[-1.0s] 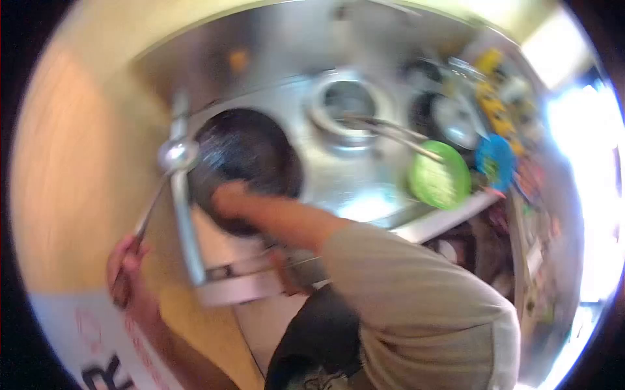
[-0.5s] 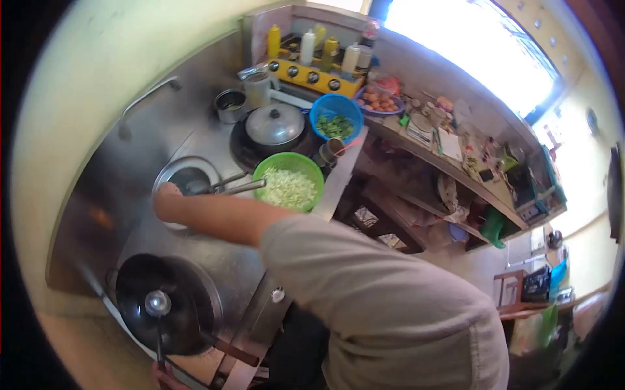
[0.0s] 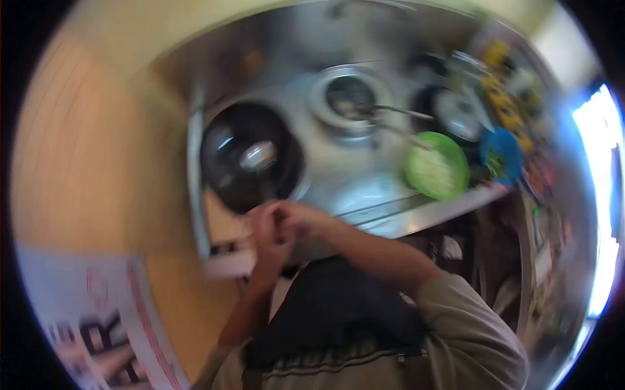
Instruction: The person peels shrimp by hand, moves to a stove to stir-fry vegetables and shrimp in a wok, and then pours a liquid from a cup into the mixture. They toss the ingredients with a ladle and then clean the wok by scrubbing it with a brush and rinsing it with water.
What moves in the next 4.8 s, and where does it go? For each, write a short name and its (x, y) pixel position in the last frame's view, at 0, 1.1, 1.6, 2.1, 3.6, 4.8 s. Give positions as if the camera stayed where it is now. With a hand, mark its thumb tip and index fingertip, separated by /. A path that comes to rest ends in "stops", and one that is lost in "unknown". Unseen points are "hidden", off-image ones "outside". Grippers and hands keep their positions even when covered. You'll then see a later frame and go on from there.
black wok with wooden handle: (252, 158) (239, 155) (260, 148) (279, 154) (246, 156) (246, 156)
long steel ladle: (267, 187) (288, 153) (340, 229) (354, 231) (369, 117) (389, 126)
left hand: (288, 226)/(274, 206) (254, 268)/(251, 267) (253, 272)/(245, 266) (255, 272)/(248, 267) (261, 277)/(275, 270) (259, 274)/(272, 280)
right hand: (271, 212)/(266, 221) (318, 213)/(310, 191) (375, 292)/(365, 276) (380, 294)/(371, 283) (382, 120)/(378, 103) (408, 312)/(411, 303)

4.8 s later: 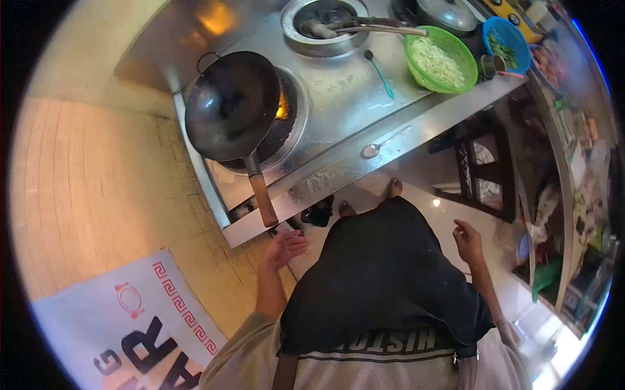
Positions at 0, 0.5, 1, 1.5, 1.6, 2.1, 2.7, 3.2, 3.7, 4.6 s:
black wok with wooden handle: (232, 107) (233, 106) (269, 63) (237, 104) (231, 108) (228, 108) (271, 73) (234, 107) stops
left hand: (281, 226)/(297, 230) (305, 204)/(302, 208) (301, 215)/(289, 209) (262, 194)/(265, 194) (264, 192)/(266, 193) (267, 185)/(268, 192) (286, 220)/(273, 214) (263, 193)/(259, 201) (281, 225)/(300, 209) (349, 176)/(342, 174)
right hand: (455, 232)/(455, 221) (474, 185)/(474, 172) (434, 206)/(437, 194) (442, 249)/(445, 248) (445, 247)/(448, 245) (436, 230)/(440, 226) (440, 231)/(445, 226) (434, 247)/(439, 241) (429, 262)/(430, 260) (466, 234)/(465, 235)

